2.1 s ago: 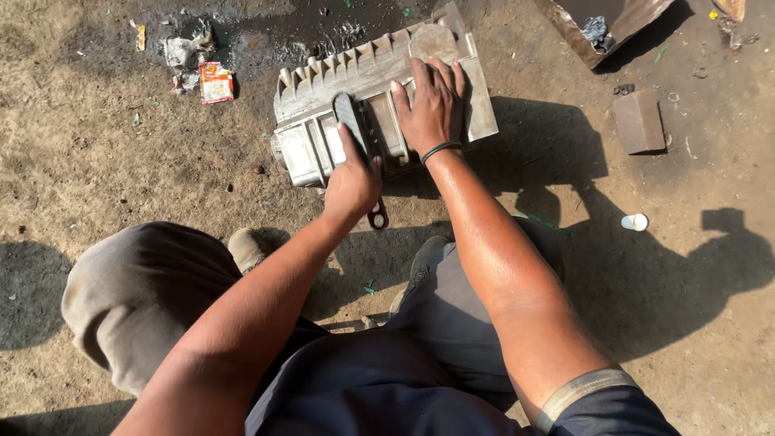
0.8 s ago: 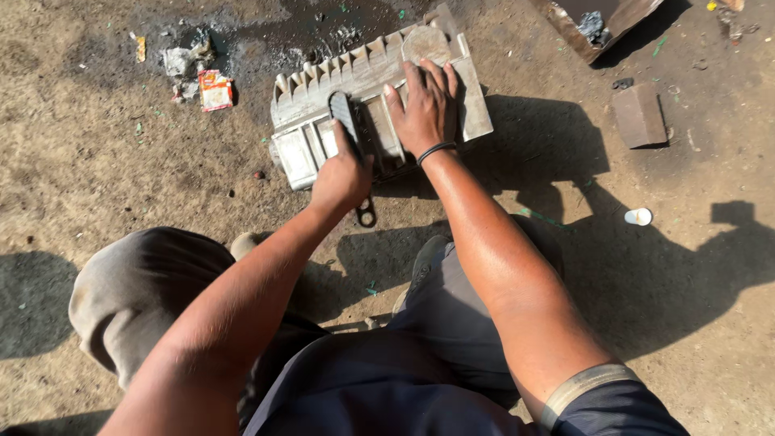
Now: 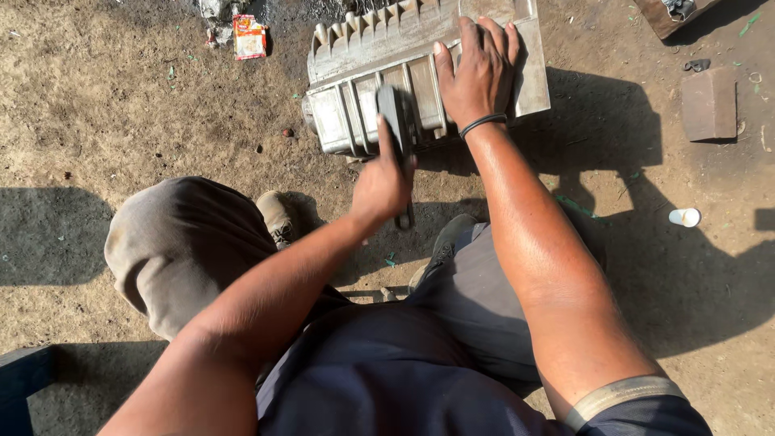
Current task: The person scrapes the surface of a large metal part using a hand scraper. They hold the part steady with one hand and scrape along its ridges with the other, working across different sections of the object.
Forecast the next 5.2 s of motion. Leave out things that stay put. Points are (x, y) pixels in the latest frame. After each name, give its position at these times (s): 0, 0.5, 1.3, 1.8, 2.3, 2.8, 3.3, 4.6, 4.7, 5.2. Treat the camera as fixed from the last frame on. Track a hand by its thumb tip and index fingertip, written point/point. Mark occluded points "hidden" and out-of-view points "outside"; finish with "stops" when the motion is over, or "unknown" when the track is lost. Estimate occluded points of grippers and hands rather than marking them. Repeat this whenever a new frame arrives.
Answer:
black hand scraper brush: (396, 156) (394, 124) (400, 153) (390, 124) (393, 120) (408, 137) (413, 175) (417, 182) (415, 167) (407, 134)
left hand: (412, 161)/(370, 120) (414, 140)/(368, 99) (415, 162)/(372, 121) (413, 141)/(368, 101) (412, 137)/(368, 96) (425, 145)/(380, 100) (426, 164)/(385, 121) (426, 162)/(391, 121) (426, 161)/(389, 119) (425, 151)/(385, 105)

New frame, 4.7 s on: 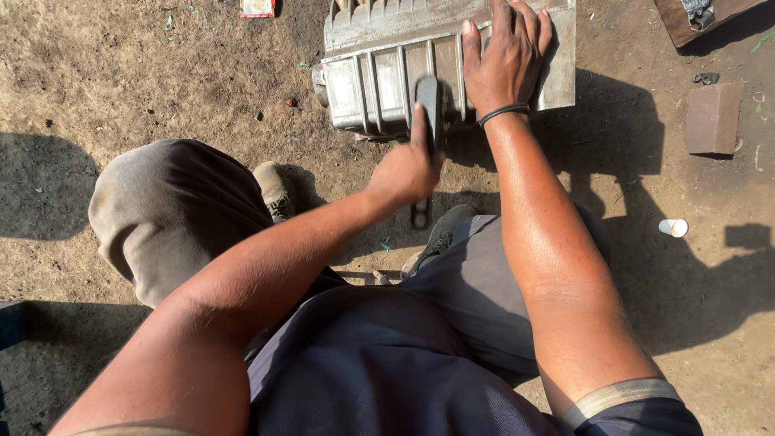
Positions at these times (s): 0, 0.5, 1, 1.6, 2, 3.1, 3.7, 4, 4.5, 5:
black hand scraper brush: (424, 153) (420, 118) (421, 118) (420, 168) (419, 170) (417, 98) (415, 150) (414, 95) (415, 103) (414, 117)
left hand: (436, 147)/(402, 100) (436, 137)/(400, 84) (437, 136)/(397, 84) (435, 151)/(399, 100) (434, 157)/(401, 104) (431, 116)/(393, 64) (428, 149)/(396, 93) (424, 113)/(392, 60) (431, 116)/(394, 60) (431, 122)/(395, 68)

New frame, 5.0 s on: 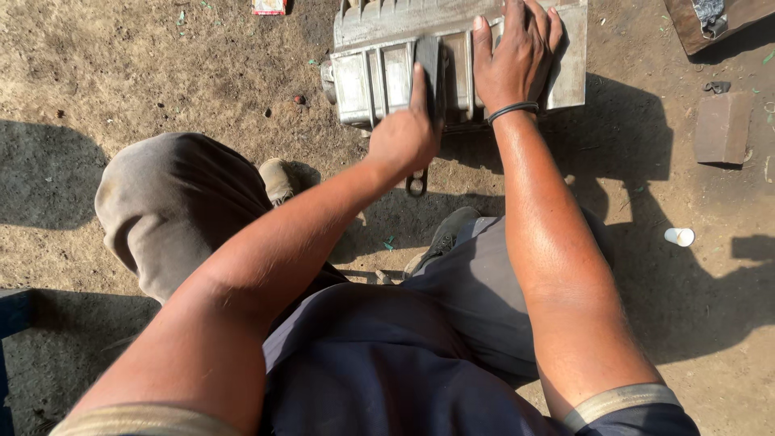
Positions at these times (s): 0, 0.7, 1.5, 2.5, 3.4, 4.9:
black hand scraper brush: (423, 116) (364, 100) (388, 57) (366, 67) (389, 73) (400, 75)
left hand: (440, 122)/(405, 66) (375, 109)/(390, 73) (395, 74)/(419, 53) (374, 80)/(406, 60) (392, 82)/(421, 65) (397, 95)/(425, 69)
right hand: (478, 22)/outside (467, 25)/outside (475, 30)/outside (480, 33)/(504, 9) (484, 37)/(511, 4) (490, 44)/(523, 5)

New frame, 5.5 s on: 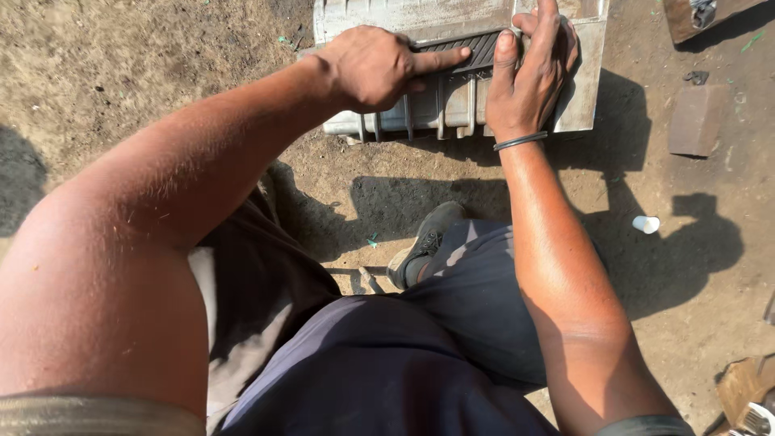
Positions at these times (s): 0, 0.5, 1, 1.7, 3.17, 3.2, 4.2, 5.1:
black hand scraper brush: (414, 62) (418, 62) (403, 69) (386, 75) (416, 66) (413, 66) (398, 68) (379, 73)
left hand: (415, 81)/(453, 49) (414, 88)/(453, 52) (403, 96)/(435, 62) (390, 97)/(427, 69) (420, 81)/(452, 57) (412, 82)/(445, 57) (392, 93)/(423, 63) (375, 92)/(413, 67)
right hand: (505, 41)/outside (503, 45)/(539, 2) (498, 50)/(539, 5) (501, 51)/(540, 6) (489, 47)/outside (491, 46)/outside (490, 46)/outside (480, 63)/(536, 8)

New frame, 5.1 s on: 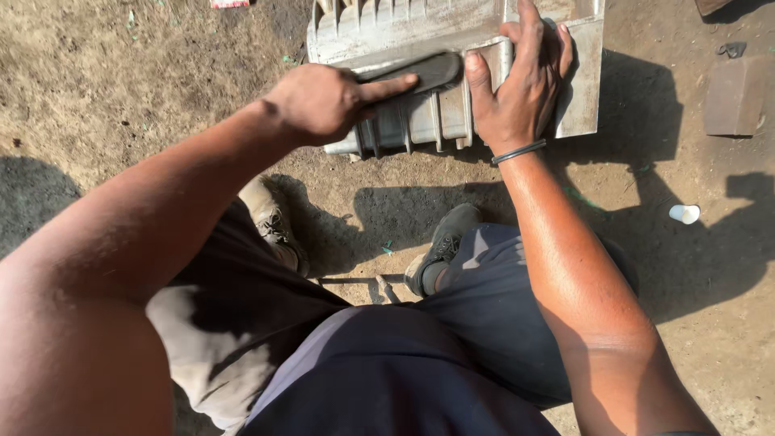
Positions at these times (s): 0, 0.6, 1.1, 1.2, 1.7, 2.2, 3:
black hand scraper brush: (373, 86) (396, 79) (381, 80) (393, 76) (414, 73) (410, 80) (331, 102)
left hand: (370, 105)/(407, 76) (401, 110)/(430, 69) (386, 102)/(416, 70) (393, 101)/(428, 65) (411, 101)/(443, 62) (400, 108)/(431, 72) (344, 124)/(370, 93)
right hand: (473, 66)/(527, 3) (475, 62)/(529, 3) (479, 61)/(532, 6) (482, 56)/(534, 5) (485, 56)/(532, 5) (480, 58)/(514, 24) (513, 51)/(540, 6)

